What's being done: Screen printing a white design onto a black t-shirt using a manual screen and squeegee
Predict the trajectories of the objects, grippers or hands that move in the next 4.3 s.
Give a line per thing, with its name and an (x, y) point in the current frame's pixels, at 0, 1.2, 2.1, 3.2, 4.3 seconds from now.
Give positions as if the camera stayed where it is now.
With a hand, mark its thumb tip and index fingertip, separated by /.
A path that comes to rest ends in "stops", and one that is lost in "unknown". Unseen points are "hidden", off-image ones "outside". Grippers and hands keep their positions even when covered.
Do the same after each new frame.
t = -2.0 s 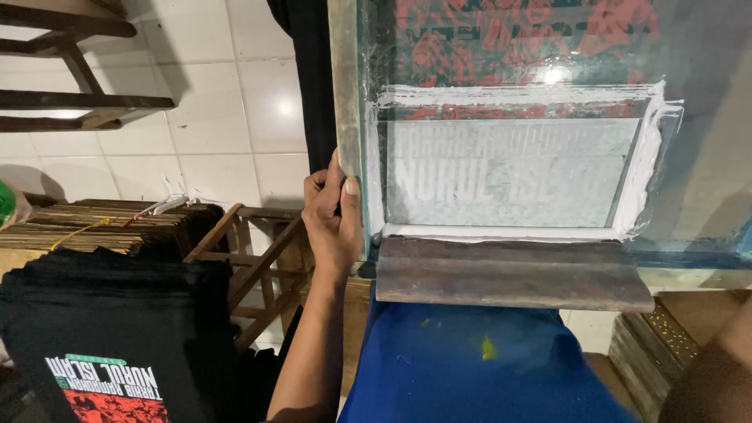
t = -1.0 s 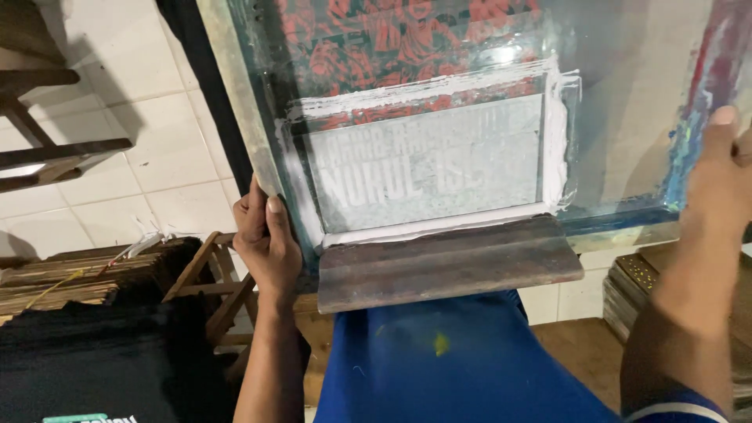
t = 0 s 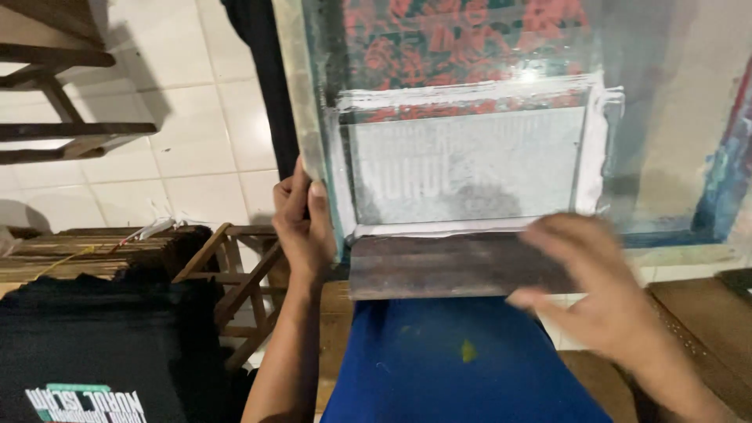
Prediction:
wooden-framed printing screen: (523, 118) (501, 125) (486, 120) (520, 128) (541, 182)
wooden squeegee: (470, 266) (495, 86) (472, 232) (466, 261) (494, 334)
left hand: (315, 187)/(300, 156) (310, 187)/(295, 157) (305, 186)/(291, 154) (307, 182)/(291, 151) (346, 219)/(325, 179)
right hand: (529, 286)/(534, 231) (480, 107)/(481, 70) (484, 239)/(448, 220) (462, 267)/(451, 255) unknown

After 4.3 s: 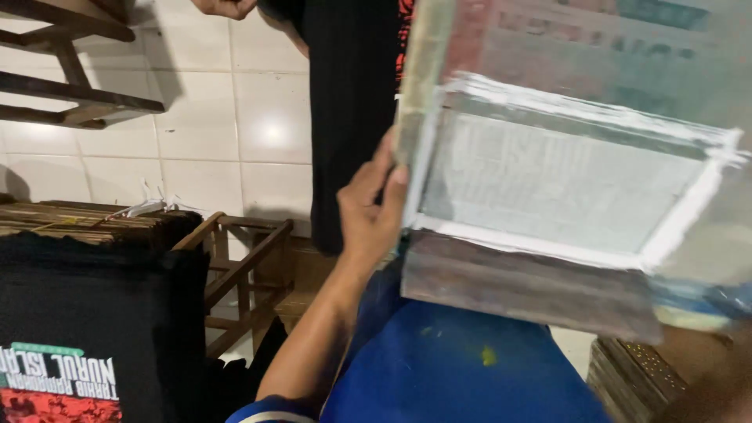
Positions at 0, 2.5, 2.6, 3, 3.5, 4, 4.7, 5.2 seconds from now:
wooden-framed printing screen: (587, 147) (528, 52) (521, 50) (517, 56) (521, 82) (517, 79) stops
wooden squeegee: (529, 286) (465, 196) (468, 194) (468, 195) (470, 210) (468, 199) stops
left hand: (407, 174)/(394, 137) (321, 100)/(313, 69) (324, 105)/(315, 74) (327, 110)/(315, 80) (331, 110)/(317, 83) stops

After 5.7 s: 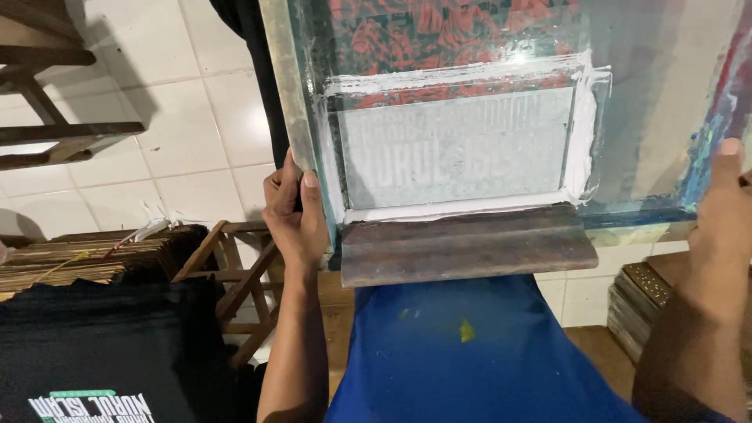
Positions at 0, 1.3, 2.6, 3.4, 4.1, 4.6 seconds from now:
wooden-framed printing screen: (505, 112) (493, 115) (494, 116) (489, 116) (480, 119) (506, 118)
wooden squeegee: (466, 246) (466, 246) (483, 97) (472, 234) (472, 204) (468, 255)
right hand: (734, 145)/(714, 159) (573, 244)/(606, 185) (465, 107)/(459, 86) (482, 249)/(444, 224) (470, 207)/(447, 191) (500, 272)/(509, 222)

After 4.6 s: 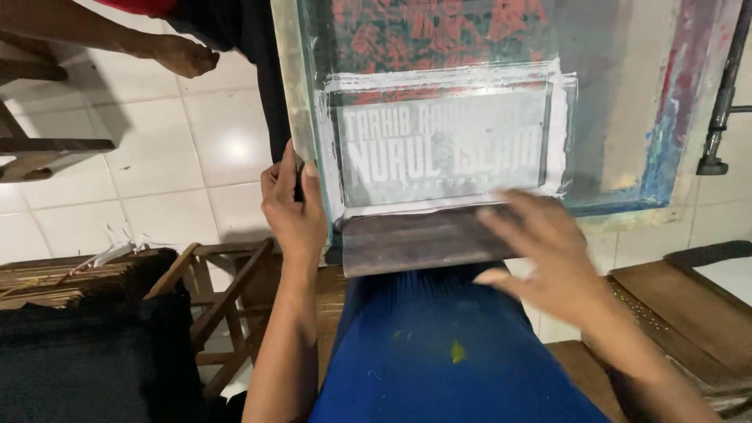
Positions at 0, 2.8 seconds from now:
wooden-framed printing screen: (493, 106) (556, 41)
wooden squeegee: (463, 237) (498, 217)
left hand: (307, 171)/(286, 144) (325, 115)/(305, 84)
right hand: (494, 251)/(499, 204) outside/(717, 152)

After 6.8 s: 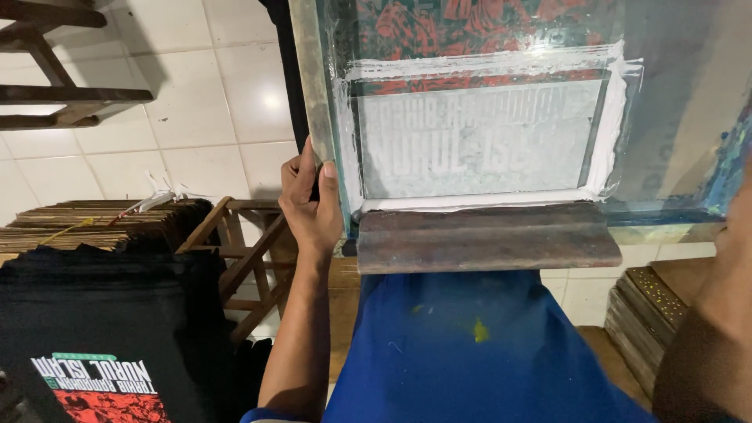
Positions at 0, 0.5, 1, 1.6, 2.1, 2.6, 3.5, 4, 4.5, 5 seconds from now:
wooden-framed printing screen: (529, 106) (535, 106) (528, 105) (532, 102) (527, 90) (527, 100) (519, 105) (506, 106) (518, 106) (521, 115)
wooden squeegee: (486, 239) (486, 239) (486, 239) (486, 239) (486, 239) (486, 239) (486, 239) (486, 239) (486, 239) (499, 189)

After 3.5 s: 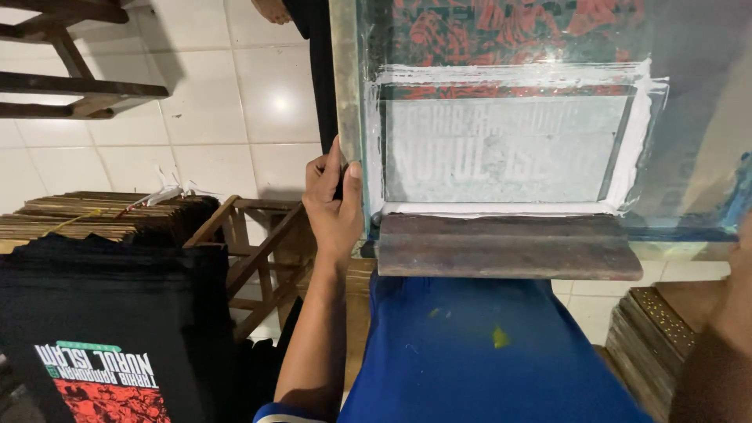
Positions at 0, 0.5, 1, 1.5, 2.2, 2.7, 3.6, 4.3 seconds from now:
wooden-framed printing screen: (552, 112) (540, 112) (552, 113) (555, 122) (555, 106) (548, 98) (528, 110) (566, 98)
wooden squeegee: (508, 247) (508, 247) (508, 247) (524, 195) (541, 70) (533, 102) (514, 186) (496, 244)

